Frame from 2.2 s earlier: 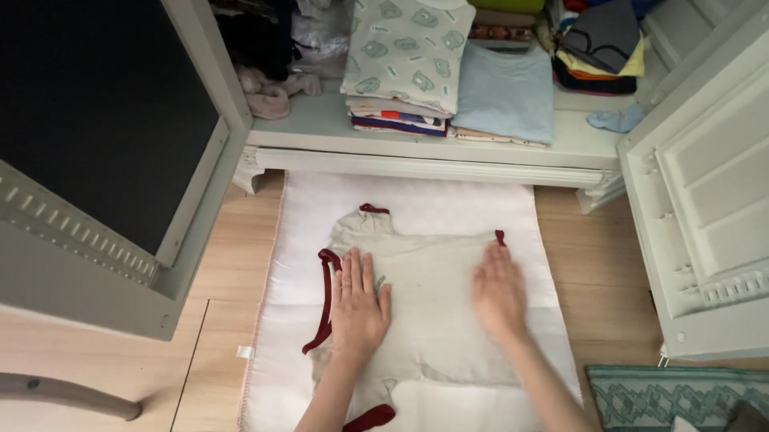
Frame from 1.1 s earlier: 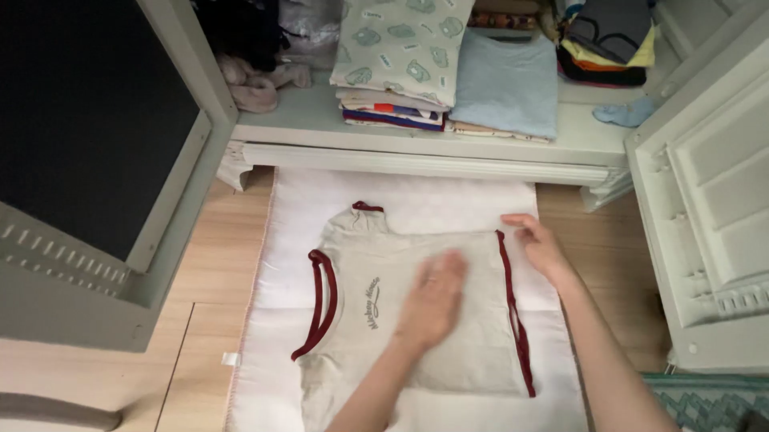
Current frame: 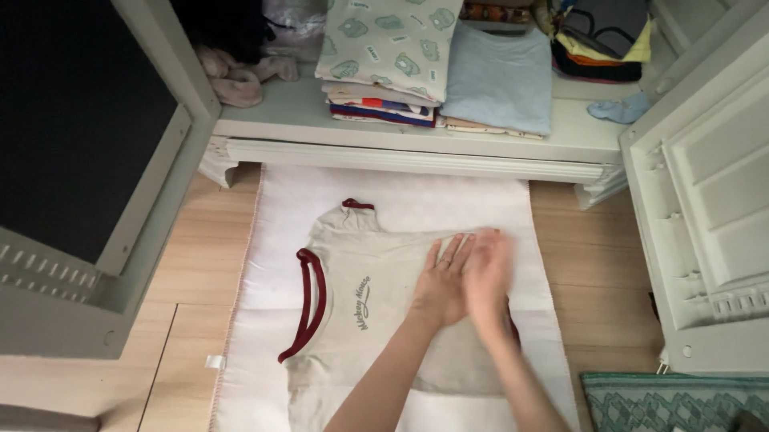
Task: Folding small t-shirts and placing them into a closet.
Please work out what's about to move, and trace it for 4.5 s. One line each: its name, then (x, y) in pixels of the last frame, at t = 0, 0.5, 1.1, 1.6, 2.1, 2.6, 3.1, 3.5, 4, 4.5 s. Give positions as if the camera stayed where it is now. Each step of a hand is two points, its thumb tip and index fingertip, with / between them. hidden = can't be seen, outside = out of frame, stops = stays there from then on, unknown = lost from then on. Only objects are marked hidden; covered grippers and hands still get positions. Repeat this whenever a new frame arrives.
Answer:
cream Mickey Mouse t-shirt with maroon trim: (402, 310) (402, 310) (402, 310) (402, 310) (403, 321) (408, 322) (405, 328) (403, 334) (403, 334) (403, 326)
left hand: (479, 297)/(483, 263) (344, 254)/(337, 224) (364, 322)/(363, 282) (279, 383)/(318, 357) (289, 431)/outside (302, 333)/(302, 346) (305, 372)/(286, 341) outside/(380, 376) (384, 416)/(365, 360) (314, 282)/(309, 282)
right hand: (495, 249)/(497, 232) (453, 266)/(468, 243) (446, 326)/(460, 294) (465, 375)/(478, 335) (507, 401)/(494, 395) (518, 356)/(514, 352) (509, 371)/(526, 348) (383, 425)/(393, 374) (421, 386)/(435, 347) (508, 299)/(509, 282)

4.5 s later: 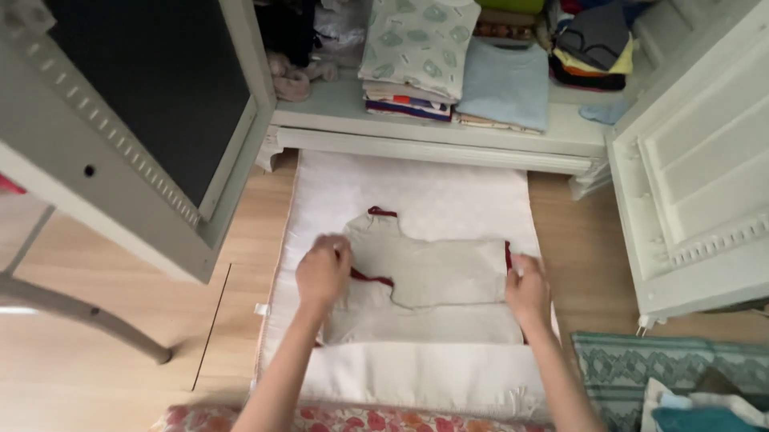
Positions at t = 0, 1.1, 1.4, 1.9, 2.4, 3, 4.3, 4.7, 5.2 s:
cream Mickey Mouse t-shirt with maroon trim: (423, 289) (425, 305) (424, 301) (424, 301) (425, 303) (388, 301) (381, 279) (431, 253) (430, 297)
left hand: (351, 247)/(345, 248) (345, 314)/(350, 308) (383, 300)/(387, 276) (380, 279)/(370, 249) (408, 296)/(394, 261) (329, 260)/(369, 267) (380, 286)/(377, 267) (366, 262)/(387, 259) (404, 329)/(397, 334)
right hand: (512, 270)/(513, 257) (509, 299)/(499, 294) (473, 287)/(467, 271) (448, 286)/(460, 264) (491, 287)/(525, 273) (407, 263)/(422, 253) (404, 276)/(414, 272) (438, 302)/(419, 285) (465, 320)/(461, 309)

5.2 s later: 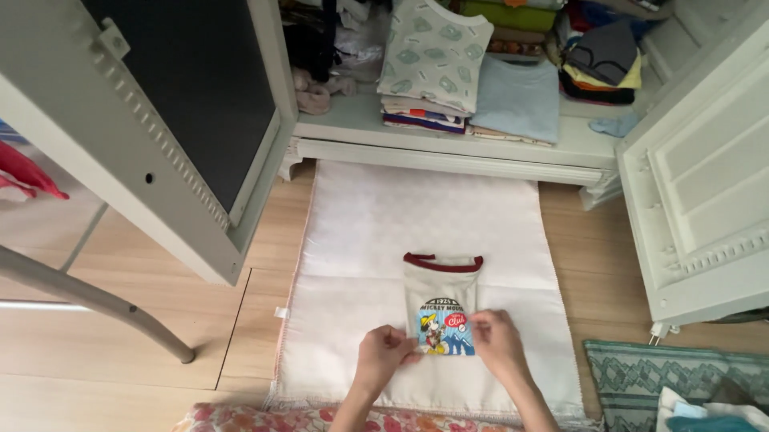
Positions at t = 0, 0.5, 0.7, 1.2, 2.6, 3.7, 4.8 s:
cream Mickey Mouse t-shirt with maroon trim: (441, 306) (441, 308) (443, 306) (440, 308) (443, 305) (443, 305) (570, 20)
left hand: (416, 338)/(409, 342) (413, 305)/(408, 301) (410, 286)/(408, 265) (487, 268)/(469, 261) (421, 320)/(418, 290) (430, 304)/(416, 273) (537, 39)/(520, 41)
right hand: (476, 329)/(471, 319) (465, 337)/(477, 325) (466, 338)/(478, 324) (476, 326)/(477, 343) (438, 279)/(437, 259) (489, 304)/(509, 288) (578, 71)/(592, 35)

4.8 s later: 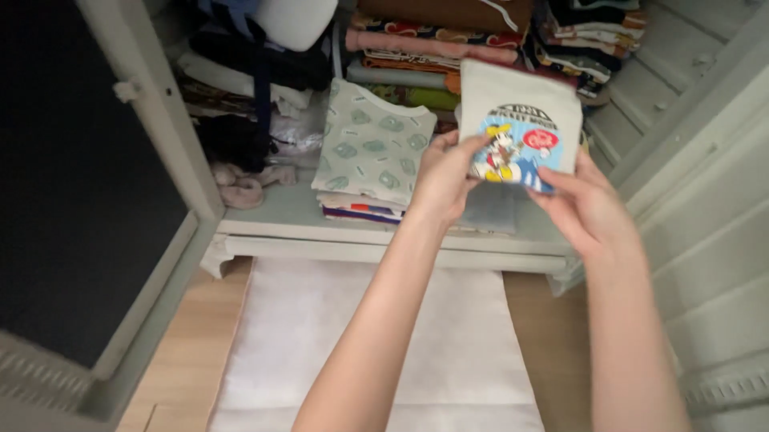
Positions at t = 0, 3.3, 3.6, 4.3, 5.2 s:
cream Mickey Mouse t-shirt with maroon trim: (519, 125) (466, 184) stops
left hand: (486, 144)/(469, 142) outside unknown

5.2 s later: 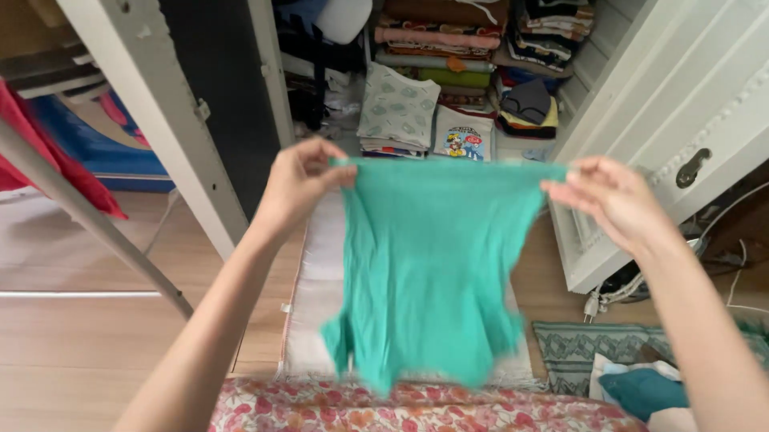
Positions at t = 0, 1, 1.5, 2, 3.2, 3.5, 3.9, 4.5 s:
green astronaut print t-shirt: (433, 264) (412, 300) (411, 300) (409, 281) (409, 281) (410, 285) (413, 285) (407, 279)
left hand: (356, 170)/(346, 167) (347, 279)/(334, 275) (337, 230)/(342, 231) (396, 269)/(387, 247) (357, 348)/(351, 343) (356, 357)/(348, 349) (360, 356)/(350, 353) (355, 300)/(351, 285)
right hand: (573, 176)/(563, 177) (483, 294)/(479, 292) (464, 238)/(469, 235) (393, 271)/(396, 251) (363, 311)/(353, 297) (354, 264)/(350, 247) (358, 298)/(348, 278) (371, 281)/(366, 260)

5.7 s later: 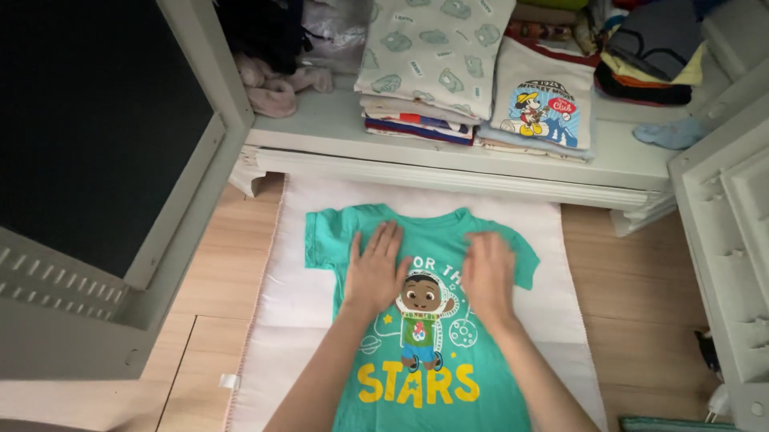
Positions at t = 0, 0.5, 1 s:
green astronaut print t-shirt: (422, 330) (422, 330) (412, 344)
left hand: (412, 259)/(402, 230) (357, 313)/(329, 282) (317, 412)/(318, 371)
right hand: (468, 260)/(463, 243) (459, 316)/(487, 283) (501, 414)/(513, 402)

